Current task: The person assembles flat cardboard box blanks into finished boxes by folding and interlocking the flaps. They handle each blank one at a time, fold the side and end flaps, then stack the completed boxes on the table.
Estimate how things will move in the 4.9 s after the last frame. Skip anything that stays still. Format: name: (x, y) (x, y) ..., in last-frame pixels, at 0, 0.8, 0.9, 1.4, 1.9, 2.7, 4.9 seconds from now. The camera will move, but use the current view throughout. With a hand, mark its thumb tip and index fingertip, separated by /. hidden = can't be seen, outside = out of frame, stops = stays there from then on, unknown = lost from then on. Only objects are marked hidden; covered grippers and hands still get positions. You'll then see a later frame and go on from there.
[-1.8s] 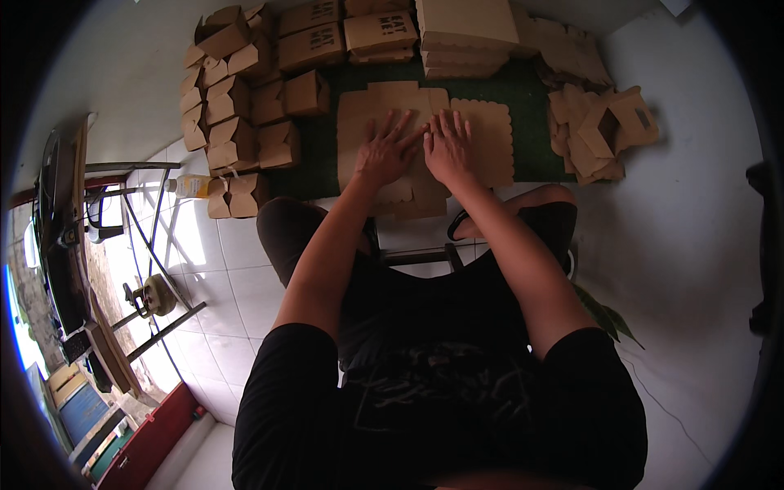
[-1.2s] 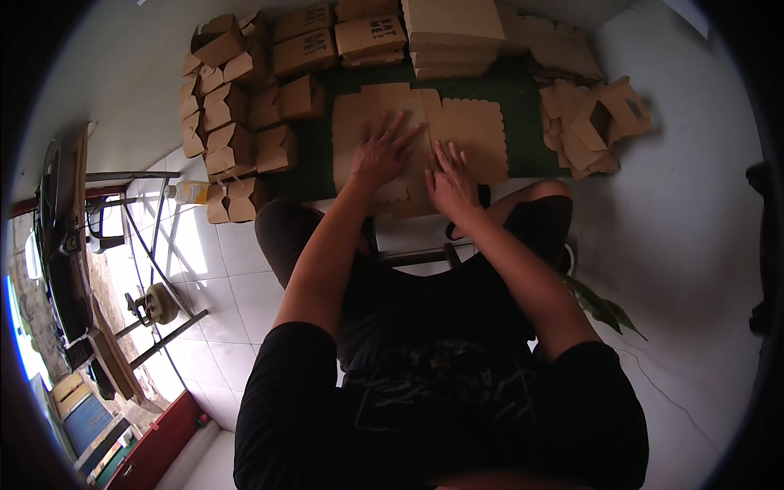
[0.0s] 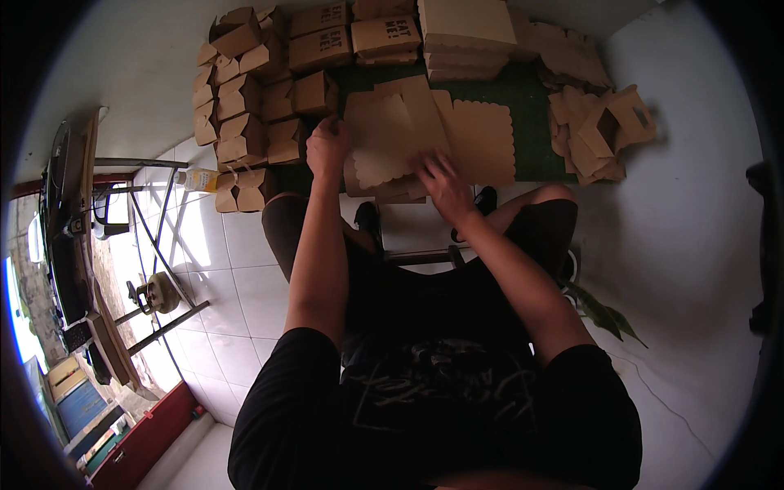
flat brown cardboard box blank with scalloped edge: (404, 137) (435, 146) (436, 146) (431, 154) stops
left hand: (340, 121)/(333, 118) (399, 140)/(382, 117) (388, 145)/(369, 125) (381, 166)/(347, 157) (378, 163)/(345, 149) (376, 148)/(350, 138) (370, 127)/(356, 117)
right hand: (432, 179)/(412, 157) (478, 186)/(471, 185) (480, 187)/(474, 186) (460, 196)/(451, 199) (424, 165)/(425, 145) (428, 169)/(434, 138) (467, 163)/(470, 137)

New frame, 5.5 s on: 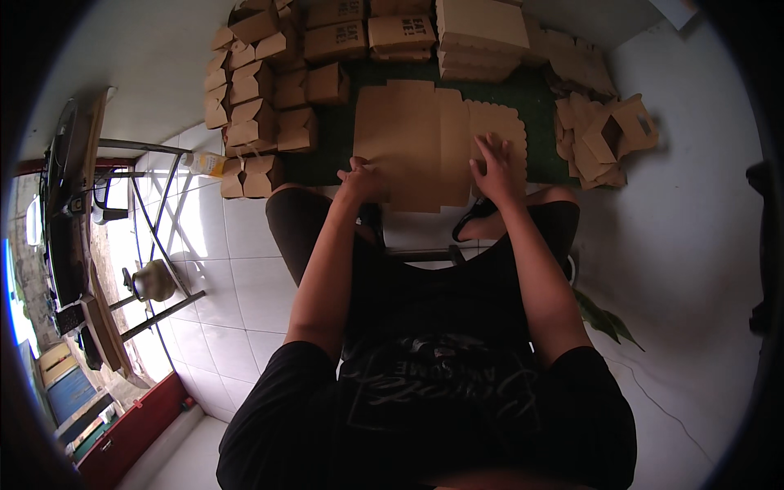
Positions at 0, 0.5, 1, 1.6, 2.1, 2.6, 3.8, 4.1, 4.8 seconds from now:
left hand: (374, 184)/(367, 163) (372, 155)/(354, 148) (386, 140)/(367, 118) (393, 133)/(391, 110) (387, 134)/(393, 110) (410, 133)/(403, 111) (422, 145)/(409, 115) (418, 154)/(406, 127) (413, 202)/(401, 176)
right hand: (472, 162)/(477, 136) (472, 161)/(477, 136) (421, 151)/(427, 125) (408, 151)/(409, 124) (408, 151)/(408, 123) (410, 152)/(413, 130) (406, 125)/(405, 106) stops

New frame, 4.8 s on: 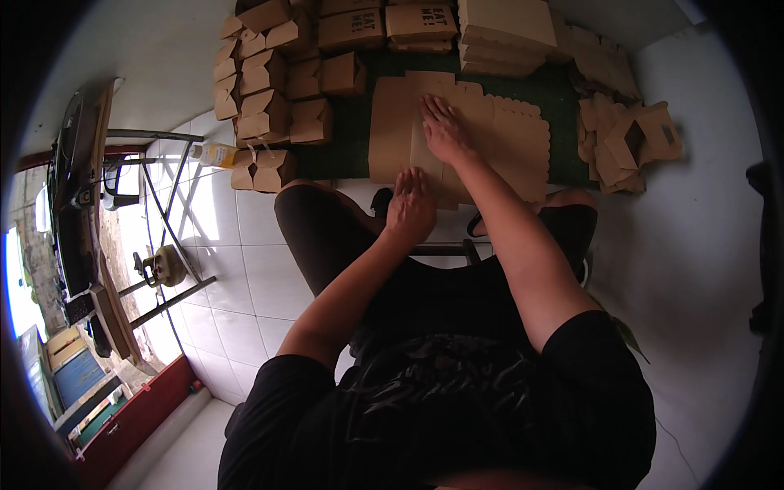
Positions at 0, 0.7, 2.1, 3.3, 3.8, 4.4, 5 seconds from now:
flat brown cardboard box blank with scalloped edge: (468, 147) (468, 148) (465, 145) (459, 144) (453, 146) stops
left hand: (429, 198)/(418, 170) (422, 174)/(411, 146) (407, 192)/(406, 177) (394, 114)/(387, 87) (392, 110)/(396, 84) (382, 110)/(391, 92) (376, 118)/(388, 110)

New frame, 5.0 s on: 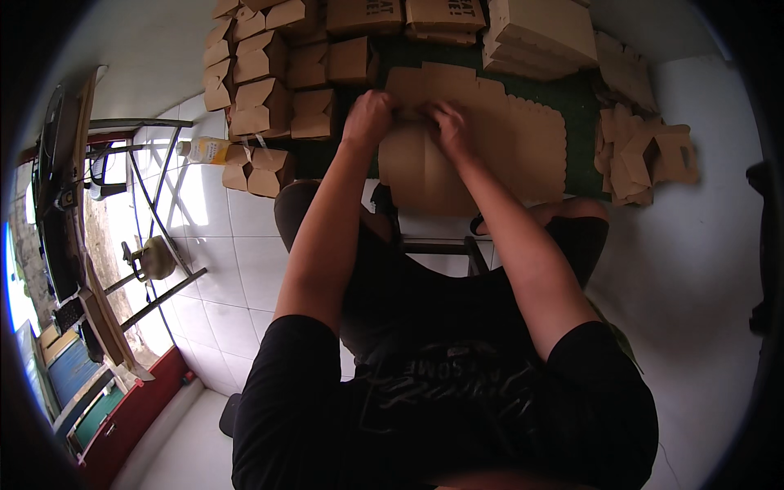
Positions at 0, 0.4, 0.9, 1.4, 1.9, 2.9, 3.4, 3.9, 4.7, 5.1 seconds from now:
flat brown cardboard box blank with scalloped edge: (468, 152) (468, 151) (465, 148) (464, 145) (466, 144) (470, 141) stops
left hand: (386, 111)/(399, 103) (396, 133)/(402, 113) (394, 136)/(395, 113) (385, 136)/(391, 111) (377, 139)/(385, 107) (411, 188)/(418, 171) (400, 170)/(402, 160) (402, 160)/(396, 138) (392, 162)/(403, 142) (407, 174)/(405, 140)
right hand: (430, 123)/(418, 108) (433, 128)/(418, 115) (420, 126)/(414, 113) (425, 120)/(426, 116) (432, 126)/(428, 105) (423, 206)/(428, 159) (423, 176)/(430, 167) (419, 169)/(425, 139) (421, 171)/(423, 145) (414, 172)/(421, 142)

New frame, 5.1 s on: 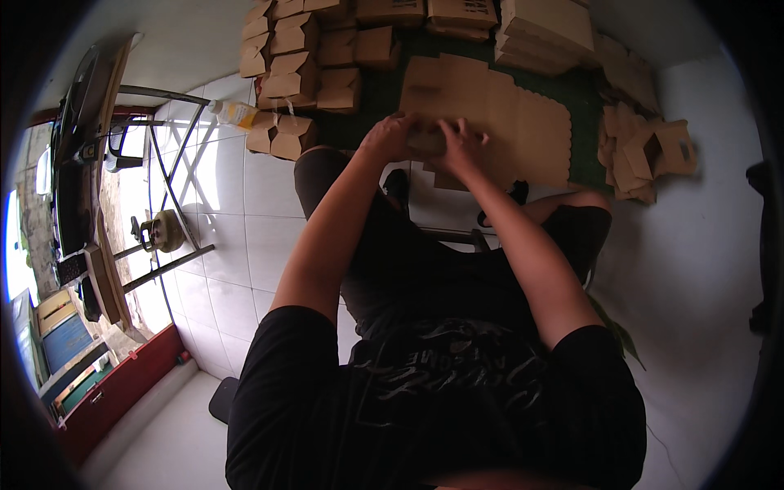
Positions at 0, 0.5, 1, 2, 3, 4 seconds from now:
left hand: (420, 154)/(420, 123) (417, 161)/(423, 124) (426, 140)/(425, 134) (450, 152)/(442, 131) (451, 152)/(449, 119) (439, 155)/(455, 116)
right hand: (426, 154)/(435, 127) (452, 160)/(454, 132) (469, 191)/(455, 159) (477, 158)/(486, 135) (457, 155)/(484, 119) (476, 157)/(496, 116)

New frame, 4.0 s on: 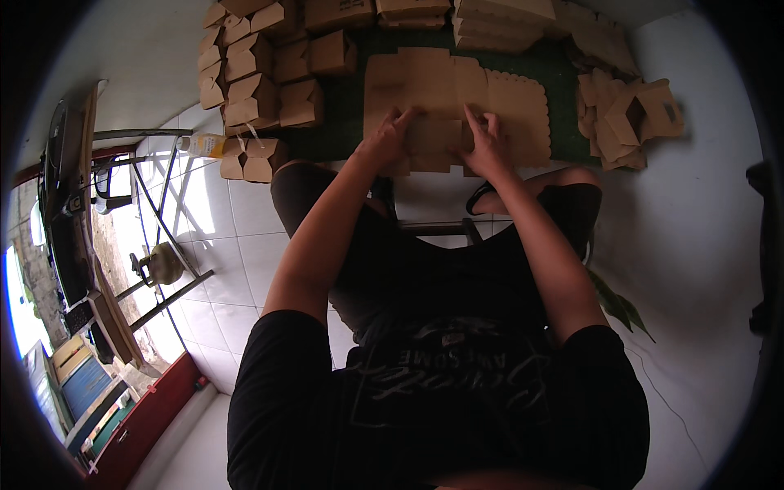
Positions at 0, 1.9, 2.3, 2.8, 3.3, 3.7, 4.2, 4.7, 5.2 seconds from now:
left hand: (413, 152)/(423, 110) (421, 135)/(421, 119) stops
right hand: (453, 147)/(466, 103) (448, 137)/(451, 125) (451, 138)/(448, 123) (450, 137)/(448, 121) (451, 140)/(447, 125) (448, 147)/(443, 130) (448, 149)/(446, 127) stops

